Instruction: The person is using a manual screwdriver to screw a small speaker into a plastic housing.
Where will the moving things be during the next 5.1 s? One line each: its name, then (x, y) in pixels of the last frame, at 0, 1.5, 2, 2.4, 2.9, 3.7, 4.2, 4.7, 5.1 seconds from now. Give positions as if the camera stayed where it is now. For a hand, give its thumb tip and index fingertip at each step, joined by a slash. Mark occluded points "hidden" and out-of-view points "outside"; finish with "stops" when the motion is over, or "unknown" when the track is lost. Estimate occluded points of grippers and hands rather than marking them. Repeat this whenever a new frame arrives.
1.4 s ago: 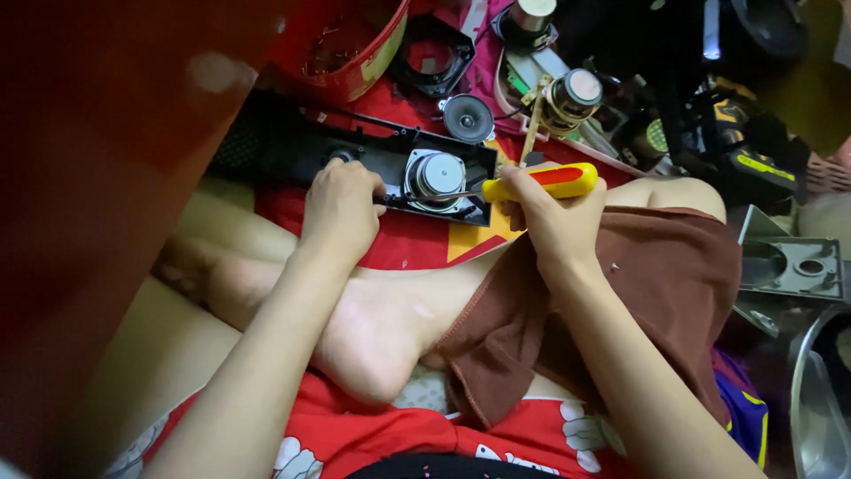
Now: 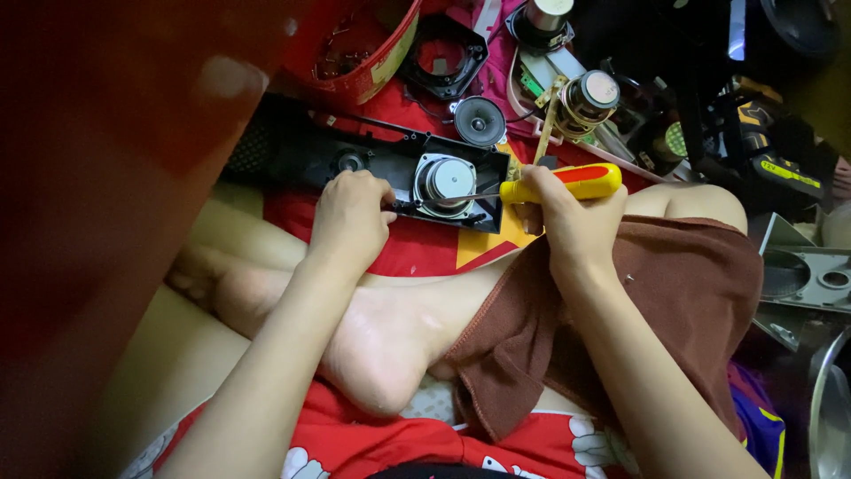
yellow and red screwdriver: (543, 188) (546, 197) (549, 205) (658, 232) (678, 260) (632, 266) (630, 264) (589, 274) (584, 263)
left hand: (389, 216)/(392, 201) (418, 204)/(424, 186) (439, 242)/(448, 206) (439, 228)/(444, 209) (441, 237)/(436, 233) (439, 250)/(447, 217) (446, 257)/(447, 214) (460, 265)/(433, 204) (451, 259)/(428, 195)
right hand: (525, 168)/(543, 178) (526, 180)/(532, 190) (526, 189)/(531, 195) (676, 212)/(683, 218) (722, 248)/(729, 244) (666, 250)/(646, 250) (660, 241)/(657, 261) (605, 251)/(597, 263) (604, 239)/(601, 253)

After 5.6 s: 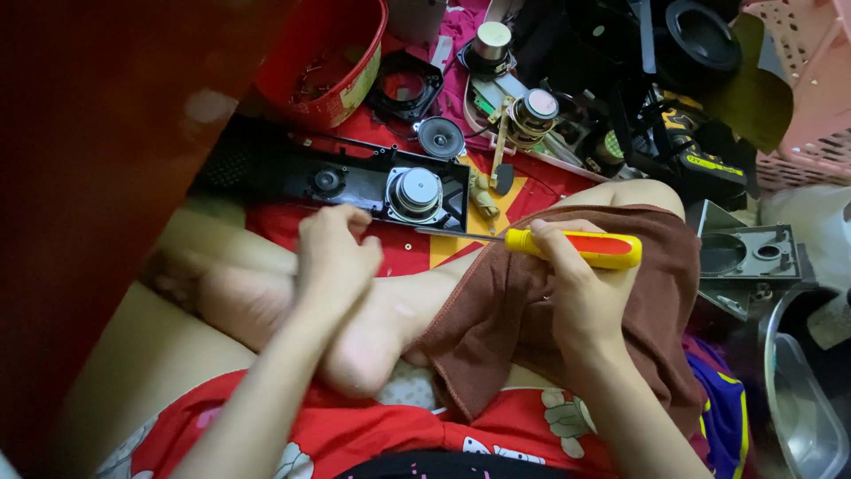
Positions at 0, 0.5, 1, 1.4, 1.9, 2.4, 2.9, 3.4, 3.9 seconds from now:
yellow and red screwdriver: (529, 241) (571, 235) (577, 229) (577, 231) (574, 234) (559, 217) (547, 232) (545, 234) (539, 241)
small metal screw: (408, 246) hidden hidden hidden hidden hidden (403, 225) (405, 227) (400, 234)
left hand: (370, 242)/(368, 222) (411, 232)/(412, 242) (411, 239)/(411, 251) (405, 247)/(399, 255) (412, 249)/(405, 254) (394, 214)/(374, 232) (397, 216)/(368, 236) (397, 217)/(369, 236) (397, 230)/(368, 242)
right hand: (536, 224)/(539, 235) (575, 230)/(579, 217) (588, 227)/(586, 212) (594, 231)/(583, 216) (592, 233)/(581, 217) (583, 223)/(594, 220) (572, 217)/(584, 223) (572, 220)/(583, 224) (560, 252)/(566, 237)

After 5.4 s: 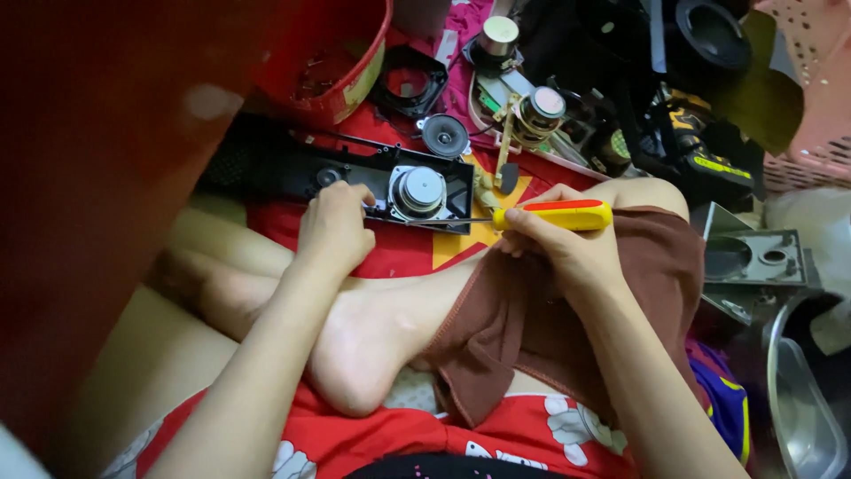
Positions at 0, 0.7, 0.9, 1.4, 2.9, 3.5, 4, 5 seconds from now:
yellow and red screwdriver: (519, 217) (488, 195) (488, 195) (489, 196) (453, 211) (439, 201) (421, 208) (404, 222)
left hand: (363, 233)/(372, 205) (369, 227)/(370, 210) (371, 224)/(370, 212) (373, 227)/(370, 216) (380, 219)/(380, 216) (412, 204)/(421, 204) (402, 221)/(403, 228) (422, 233)/(427, 223)
right hand: (506, 215)/(522, 210) (465, 194)/(482, 191) (464, 199)/(480, 193) (467, 200)/(480, 194) (432, 233)/(437, 209) (407, 217)/(427, 198) (431, 229)/(411, 189) (433, 227)/(424, 181)

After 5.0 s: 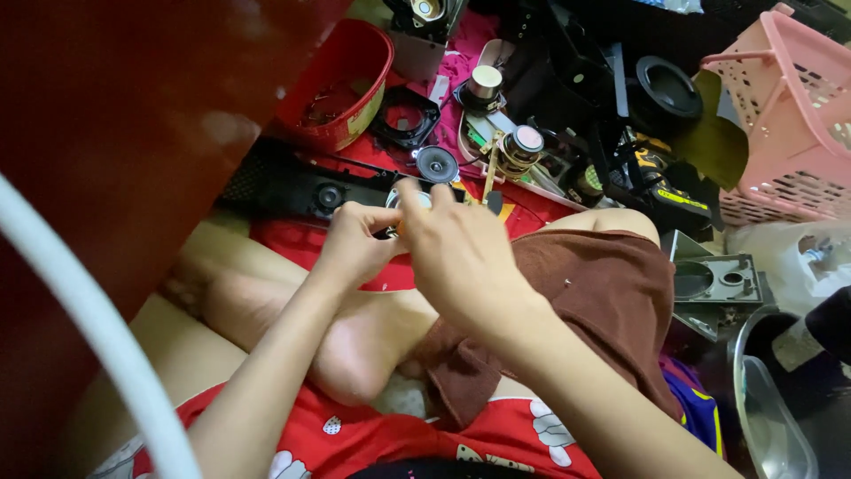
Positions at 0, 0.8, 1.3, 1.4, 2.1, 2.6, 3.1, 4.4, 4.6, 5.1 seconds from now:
yellow and red screwdriver: (398, 232) (410, 237) (422, 207) (415, 207) hidden hidden hidden (411, 210) (421, 201) (427, 199)
left hand: (411, 245)/(415, 236) (380, 269)/(389, 175) (386, 281)/(393, 183) (385, 280)/(392, 185) (383, 270)/(393, 186) (382, 265)/(396, 186) (381, 267)/(387, 191) (377, 275)/(389, 189) stops
right hand: (423, 235)/(416, 195) (427, 254)/(423, 221) (428, 211)/(420, 192) (421, 211)/(415, 193) (416, 209)/(433, 202) (423, 225)/(431, 198) (441, 241)/(428, 201) (401, 219)/(434, 205) (409, 197)/(444, 212) (410, 201)/(441, 213)

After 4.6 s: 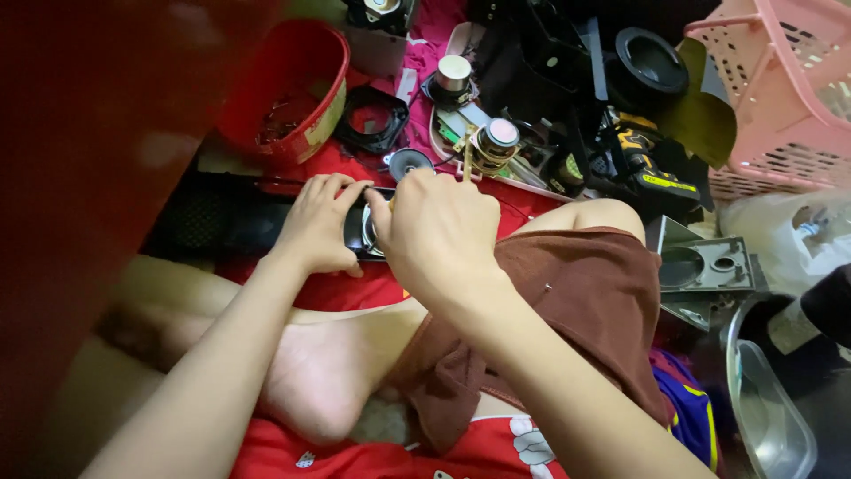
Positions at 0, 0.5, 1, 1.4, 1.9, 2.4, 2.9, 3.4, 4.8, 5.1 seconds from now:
yellow and red screwdriver: (391, 204) (395, 203) (413, 202) (386, 219) (368, 216) (352, 219) hidden hidden hidden (393, 223)
left hand: (359, 280)/(364, 185) (364, 277)/(368, 184) (397, 241)/(388, 222) (377, 236)/(383, 225) (379, 243)/(377, 243) (380, 248)/(376, 225) (378, 240)/(373, 170) (385, 277)/(362, 168) (377, 269)/(366, 166) (380, 271)/(369, 169)
right hand: (376, 201)/(417, 213) (375, 206)/(413, 216) (391, 199)/(436, 201) (386, 240)/(403, 210) (393, 241)/(389, 200) (362, 241)/(381, 226) (363, 214)/(381, 196) (382, 203)/(398, 196) (382, 212)/(403, 202) (410, 238)/(389, 201)

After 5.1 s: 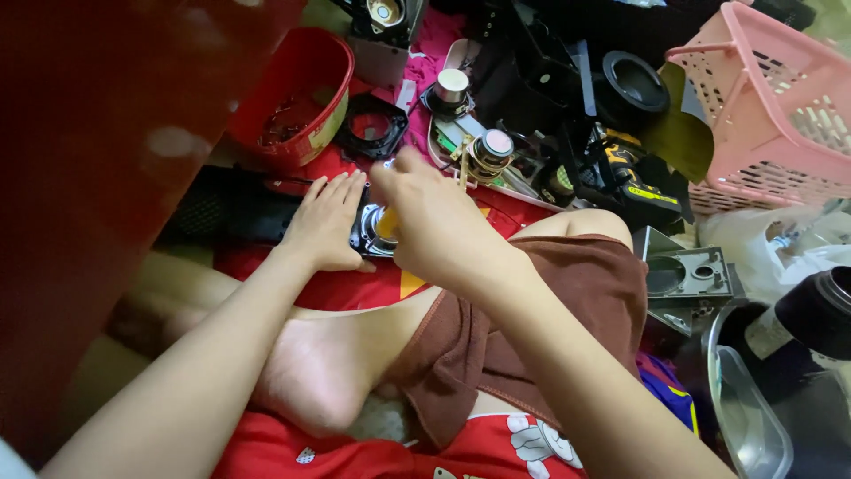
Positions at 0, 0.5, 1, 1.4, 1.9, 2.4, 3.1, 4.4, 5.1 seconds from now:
yellow and red screwdriver: (387, 224) (386, 223) (384, 222) (383, 221) (385, 226) (383, 235) (372, 243) (374, 232) (388, 221)
right hand: (403, 238)/(383, 203) (380, 216)/(386, 199) (382, 206)/(401, 200) (394, 229)/(395, 201) (395, 222)/(397, 190) (390, 224)/(398, 204) (364, 252)/(382, 219) (417, 244)/(385, 218) (408, 236)/(411, 196)

